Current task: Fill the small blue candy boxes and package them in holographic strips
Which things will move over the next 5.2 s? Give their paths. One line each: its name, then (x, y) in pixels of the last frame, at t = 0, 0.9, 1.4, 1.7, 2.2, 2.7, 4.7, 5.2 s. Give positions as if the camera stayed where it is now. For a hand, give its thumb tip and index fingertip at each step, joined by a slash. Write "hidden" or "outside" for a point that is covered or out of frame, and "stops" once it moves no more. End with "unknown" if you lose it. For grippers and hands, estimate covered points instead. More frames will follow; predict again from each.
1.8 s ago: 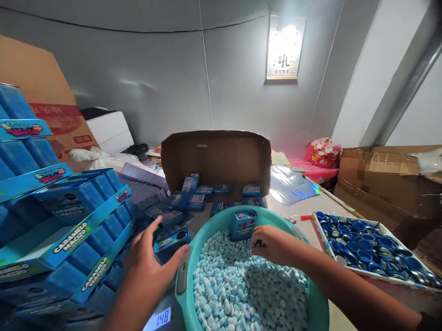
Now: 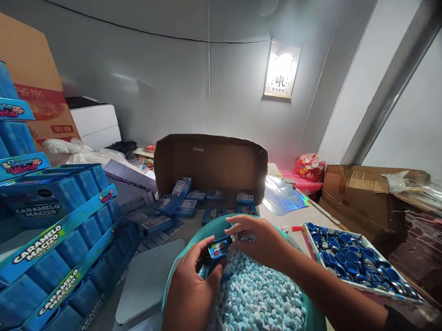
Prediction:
small blue candy box: (220, 252) (178, 262) (153, 268) (153, 268) (153, 268) (153, 268) (157, 261) (97, 267)
right hand: (233, 246)/(225, 225) (248, 296)/(229, 285) (253, 295)/(247, 296) (245, 278)/(244, 281) (239, 265)/(241, 269) (181, 244)/(177, 251) unknown

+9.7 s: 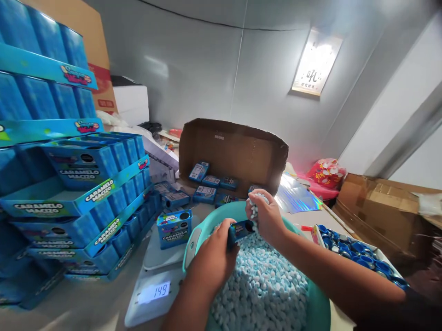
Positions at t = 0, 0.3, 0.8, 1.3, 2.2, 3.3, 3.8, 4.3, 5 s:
small blue candy box: (240, 233) (240, 233) (237, 232) (238, 226) (240, 231) (237, 231) (236, 225) (236, 225) (241, 235)
handful of blue and white candies: (254, 211) (249, 216) (250, 221) hidden hidden hidden hidden hidden hidden
handful of blue and white candies: hidden hidden hidden hidden (268, 235) (257, 211) hidden hidden hidden
handful of blue and white candies: hidden hidden hidden hidden hidden hidden hidden (245, 256) (252, 218)
left hand: (234, 247)/(238, 225) (233, 248)/(235, 224) (233, 246)/(231, 223) (232, 240)/(228, 223) (234, 242)/(235, 224) (234, 244)/(233, 225) (230, 239)/(228, 223) (230, 241)/(227, 222) (236, 251)/(240, 232)
right hand: (249, 193)/(251, 197) (244, 202)/(247, 206) (249, 205)/(249, 210) (235, 241)/(230, 245) (268, 215)/(266, 222) (262, 192)/(250, 203) (223, 315)/(225, 252) (242, 271)/(238, 265) (250, 200)/(253, 203)

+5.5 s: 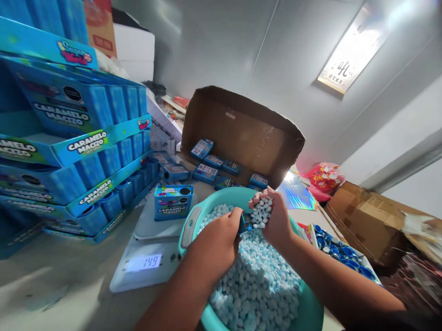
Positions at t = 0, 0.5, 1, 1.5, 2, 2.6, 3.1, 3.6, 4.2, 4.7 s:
small blue candy box: (244, 224) (239, 216) (240, 218) (237, 218) (247, 217) (253, 213) (253, 215) stops
handful of blue and white candies: (260, 211) (247, 210) hidden hidden hidden hidden hidden hidden hidden hidden
left hand: (235, 238)/(244, 223) (236, 228)/(234, 212) (233, 230)/(232, 212) (235, 229)/(233, 210) (244, 232)/(241, 209) (214, 242)/(216, 235) (237, 258)/(232, 243) (200, 191)/(204, 193) (189, 187)/(190, 188) (188, 190)/(193, 190)
right hand: (268, 188)/(266, 200) (250, 197)/(249, 207) (253, 210)/(255, 219) (257, 211)/(246, 212) (254, 221)/(250, 193) (255, 212)/(252, 196) (255, 212)/(253, 198) (256, 214)/(253, 199) stops

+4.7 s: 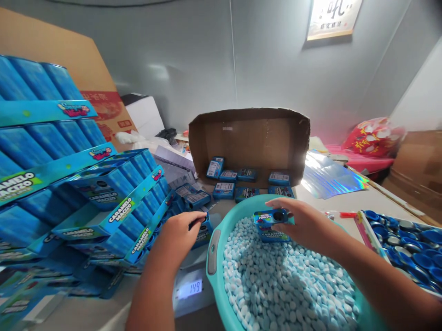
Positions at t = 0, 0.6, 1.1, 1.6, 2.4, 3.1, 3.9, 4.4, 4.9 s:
left hand: (202, 218)/(209, 215) (271, 286)/(278, 272) (295, 310)/(296, 305) (296, 310)/(293, 305) (201, 218)/(204, 215) (293, 295)/(286, 276) outside (299, 304)/(294, 306) (294, 314)/(293, 309)

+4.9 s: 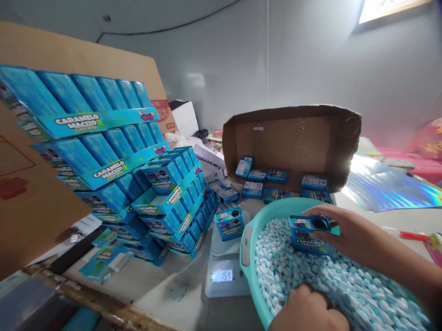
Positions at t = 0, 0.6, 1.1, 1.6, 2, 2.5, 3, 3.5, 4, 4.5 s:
small blue candy box: (230, 223) (230, 223) (230, 223) (230, 223) (220, 215) (151, 181) (159, 187) (153, 187) stops
small blue candy box: (309, 234) (309, 235) (312, 233) (310, 233) (312, 237) (313, 239) (313, 236) (278, 199) (228, 226) (229, 226)
left hand: outside/(330, 326) (234, 211)/(234, 205) (206, 211)/(204, 205) (203, 235)/(196, 222) (228, 213)/(221, 202) (166, 174)/(151, 178) (174, 180)/(147, 156) (202, 258)/(197, 253) (213, 258)/(213, 251) (195, 257)/(190, 250)
right hand: (312, 229)/(304, 216) (312, 230)/(302, 218) (313, 231)/(305, 217) (310, 231)/(305, 218) (312, 231)/(304, 221) (314, 231)/(303, 224) (316, 232)/(303, 219) (292, 201)/(281, 185) (234, 223)/(221, 207) unknown

